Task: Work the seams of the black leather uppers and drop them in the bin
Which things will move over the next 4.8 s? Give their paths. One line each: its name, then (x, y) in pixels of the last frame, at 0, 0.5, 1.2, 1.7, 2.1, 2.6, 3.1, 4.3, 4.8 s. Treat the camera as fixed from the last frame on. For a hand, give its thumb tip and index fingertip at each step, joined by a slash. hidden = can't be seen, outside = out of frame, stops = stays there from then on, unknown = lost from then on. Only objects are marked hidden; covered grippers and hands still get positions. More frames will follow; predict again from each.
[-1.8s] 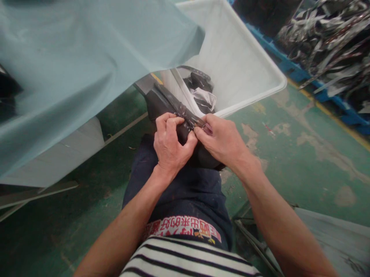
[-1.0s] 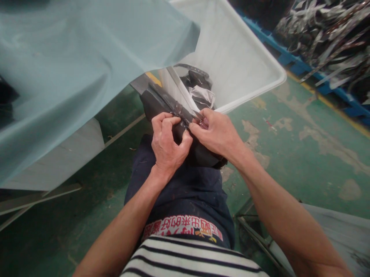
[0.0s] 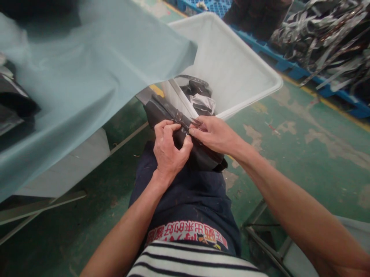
small red-handled metal snips: (196, 124) (197, 123) (198, 124) (198, 119) (189, 122) (195, 127) (194, 128) (195, 124) (195, 123)
left hand: (186, 136)/(180, 129) (185, 134)/(180, 128) (183, 135)/(180, 128) (183, 134)/(181, 128) (182, 135)/(180, 128) (181, 132)/(180, 128) (179, 131)/(177, 126) (177, 131)/(171, 123) (176, 128)/(167, 119)
right hand: (190, 129)/(192, 134) (191, 128)/(195, 134) (191, 129)/(191, 130) (190, 129)/(194, 132) (187, 130)/(190, 132) (188, 129)/(189, 132) (189, 130)/(189, 134) (187, 126)/(188, 127) (186, 126)/(187, 127)

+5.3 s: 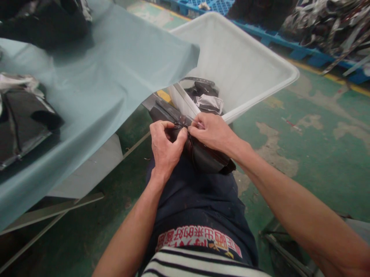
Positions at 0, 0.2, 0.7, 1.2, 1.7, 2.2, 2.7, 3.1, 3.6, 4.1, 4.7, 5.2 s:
right hand: (191, 129)/(192, 131) (191, 129)/(193, 133) (191, 129)/(192, 133) (190, 129)/(193, 133) (191, 128)/(193, 133) (191, 128)/(194, 132) (187, 124)/(194, 131) (187, 125)/(193, 130) (189, 126)/(193, 131) (188, 123)/(194, 131) (184, 124)/(195, 127) (182, 120)/(191, 132)

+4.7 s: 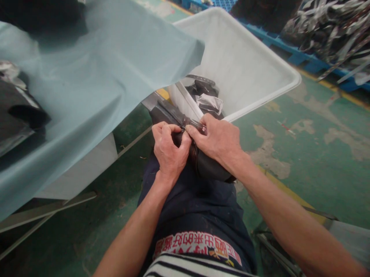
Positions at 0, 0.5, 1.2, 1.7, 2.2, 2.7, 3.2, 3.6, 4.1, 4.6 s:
left hand: (183, 133)/(179, 132) (181, 133)/(179, 132) (184, 132)/(180, 132) (185, 135)/(179, 131) (189, 135)/(179, 131) (189, 137)/(182, 132) (187, 131)/(182, 132) (194, 137)/(183, 131) stops
right hand: (188, 126)/(199, 130) (186, 122)/(195, 135) (196, 128)/(200, 129) (200, 125)/(199, 128) (204, 124)/(200, 128) (203, 124)/(199, 129) (204, 122)/(200, 130) (204, 122)/(200, 129) (204, 123)/(200, 129) (193, 128)/(200, 133)

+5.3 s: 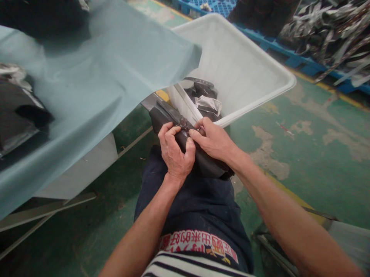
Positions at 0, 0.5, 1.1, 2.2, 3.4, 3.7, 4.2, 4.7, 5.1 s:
small red-handled metal snips: (200, 130) (204, 130) (201, 132) (201, 130) (203, 130) (203, 130) (203, 130) (205, 130) (209, 125)

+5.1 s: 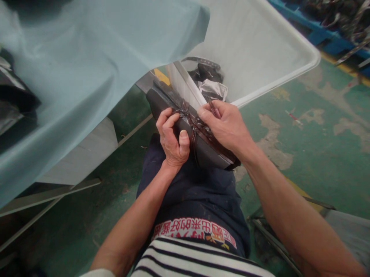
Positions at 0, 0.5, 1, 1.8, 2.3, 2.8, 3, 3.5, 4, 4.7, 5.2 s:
small red-handled metal snips: (214, 110) (211, 115) (210, 115) (208, 117) (203, 118) (202, 117) (202, 116) (198, 113) (193, 113) (209, 110) (194, 116)
left hand: (185, 134)/(178, 116) (185, 135)/(178, 117) (181, 128)/(176, 117) (182, 116)/(164, 99) (182, 114)/(163, 101) (180, 113)/(163, 103) (180, 115)/(170, 110) (177, 118)/(173, 113) (173, 115)/(174, 114) (176, 112)/(171, 107) (174, 113)/(171, 108)
right hand: (198, 111)/(199, 118) (199, 112)/(200, 117) (199, 111)/(199, 118) (200, 113)/(196, 117) (199, 116)/(196, 118) (198, 117)/(195, 118) (200, 119)/(196, 116) (189, 117)/(191, 117) (189, 116)/(186, 117) (204, 111)/(200, 110) (196, 118)/(197, 124)

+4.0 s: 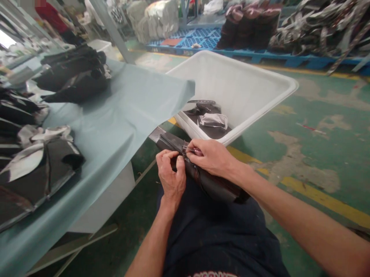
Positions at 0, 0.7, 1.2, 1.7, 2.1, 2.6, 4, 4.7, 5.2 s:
small red-handled metal snips: (195, 152) (207, 148) (196, 154) (195, 154) stops
right hand: (192, 154)/(190, 156) (203, 150)/(200, 149) (198, 156)/(200, 160) (197, 156)/(198, 158) (196, 157)/(196, 157) (196, 155)/(198, 155) stops

